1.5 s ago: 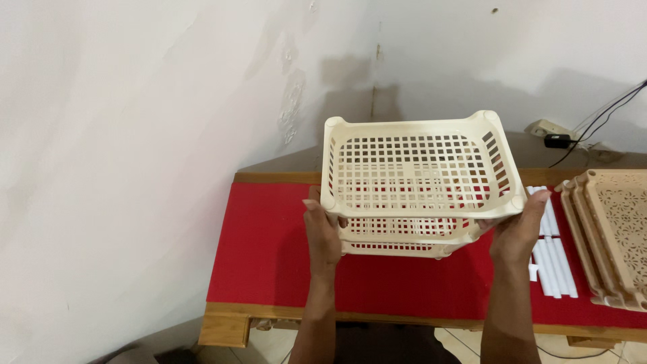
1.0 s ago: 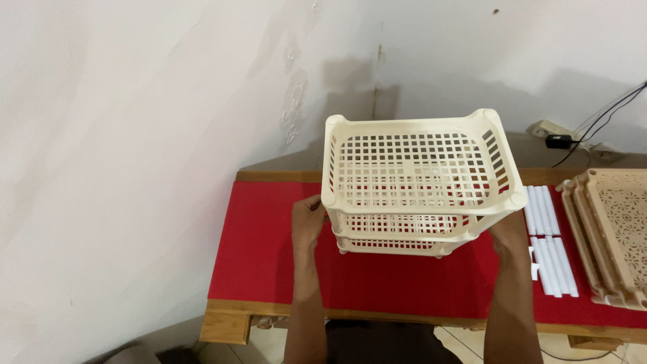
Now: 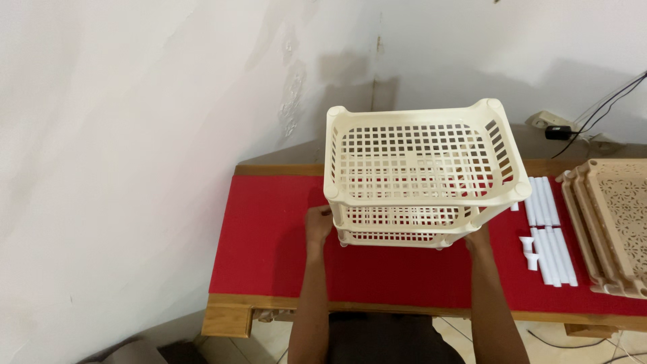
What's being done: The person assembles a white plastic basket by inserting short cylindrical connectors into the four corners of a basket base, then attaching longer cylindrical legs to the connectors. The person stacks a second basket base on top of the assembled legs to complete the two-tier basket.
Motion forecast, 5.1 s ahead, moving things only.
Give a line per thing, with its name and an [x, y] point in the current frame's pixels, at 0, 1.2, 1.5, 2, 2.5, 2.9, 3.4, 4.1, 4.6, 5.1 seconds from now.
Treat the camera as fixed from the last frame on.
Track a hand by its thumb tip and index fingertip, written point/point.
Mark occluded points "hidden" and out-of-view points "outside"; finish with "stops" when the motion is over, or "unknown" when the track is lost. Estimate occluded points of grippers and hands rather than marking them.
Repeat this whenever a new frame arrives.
white three-tier plastic basket rack: [418, 174] [403, 193] [397, 199] [394, 198] [397, 197] [407, 192] [406, 189] [337, 184] [316, 183] [322, 173]
left hand: [337, 210]/[336, 205] [343, 163]/[341, 164] [349, 152]/[348, 154] [354, 147]/[354, 148] [336, 162]/[335, 162] [350, 215]/[347, 205] [351, 214]/[351, 201] [297, 220]/[300, 208] [277, 221]/[278, 211] [259, 207]/[263, 196]
right hand: [446, 218]/[458, 196] [418, 275]/[413, 268] [389, 286]/[385, 282] [381, 283]/[379, 279] [422, 289]/[418, 286] [429, 231]/[429, 221] [401, 231]/[402, 220] [342, 224]/[344, 211] [320, 224]/[323, 210] [312, 226]/[315, 211]

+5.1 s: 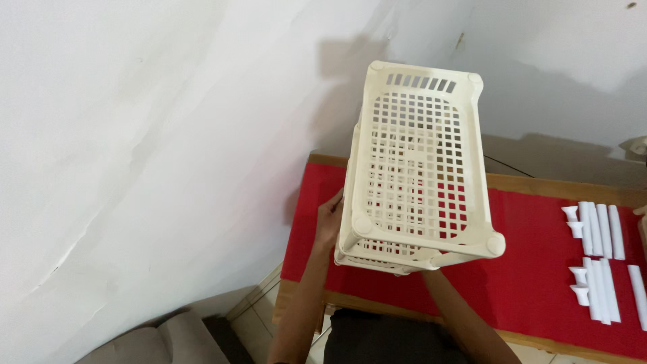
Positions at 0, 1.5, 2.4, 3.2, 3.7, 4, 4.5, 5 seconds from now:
white three-tier plastic basket rack: [414, 172] [332, 176] [329, 177] [321, 179] [320, 179] [315, 189] stops
left hand: [346, 197]/[348, 187] [308, 206]/[310, 197] [303, 208]/[304, 201] [290, 222]/[289, 215] [288, 253]/[293, 244] [288, 279]/[299, 271] [462, 258]/[457, 244] [562, 288]/[560, 261]
right hand: [395, 224]/[397, 209] [413, 225]/[419, 208] [423, 228]/[428, 210] [423, 228]/[428, 211] [423, 230]/[429, 212] [425, 231]/[430, 213] [491, 235]/[491, 222] [622, 278]/[626, 267]

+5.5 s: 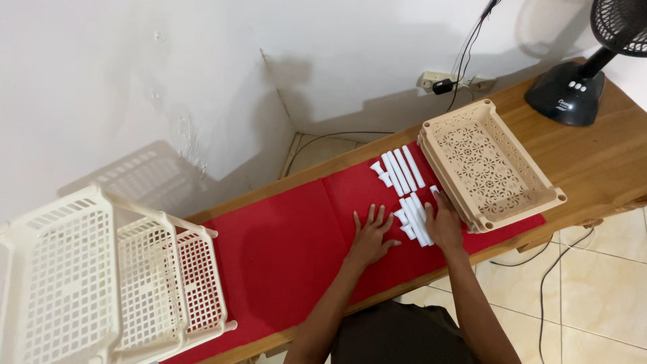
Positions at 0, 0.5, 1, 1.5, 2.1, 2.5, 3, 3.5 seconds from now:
beige floral-pattern plastic tray: [486, 165] [486, 165] [486, 165] [480, 167] [478, 164] [477, 161] [447, 159] [342, 204]
left hand: [399, 244]/[391, 214] [401, 245]/[394, 214] [392, 225]/[393, 212] [443, 174]/[440, 172] [455, 172]/[450, 168] [456, 166]/[452, 163] [416, 169]/[413, 164] [296, 219]/[296, 212]
right hand: [427, 203]/[436, 190] [435, 209]/[436, 190] [433, 205]/[430, 192] [523, 151]/[526, 140] [522, 151]/[523, 143] [526, 148]/[528, 138] [493, 147]/[497, 138] [365, 193]/[369, 186]

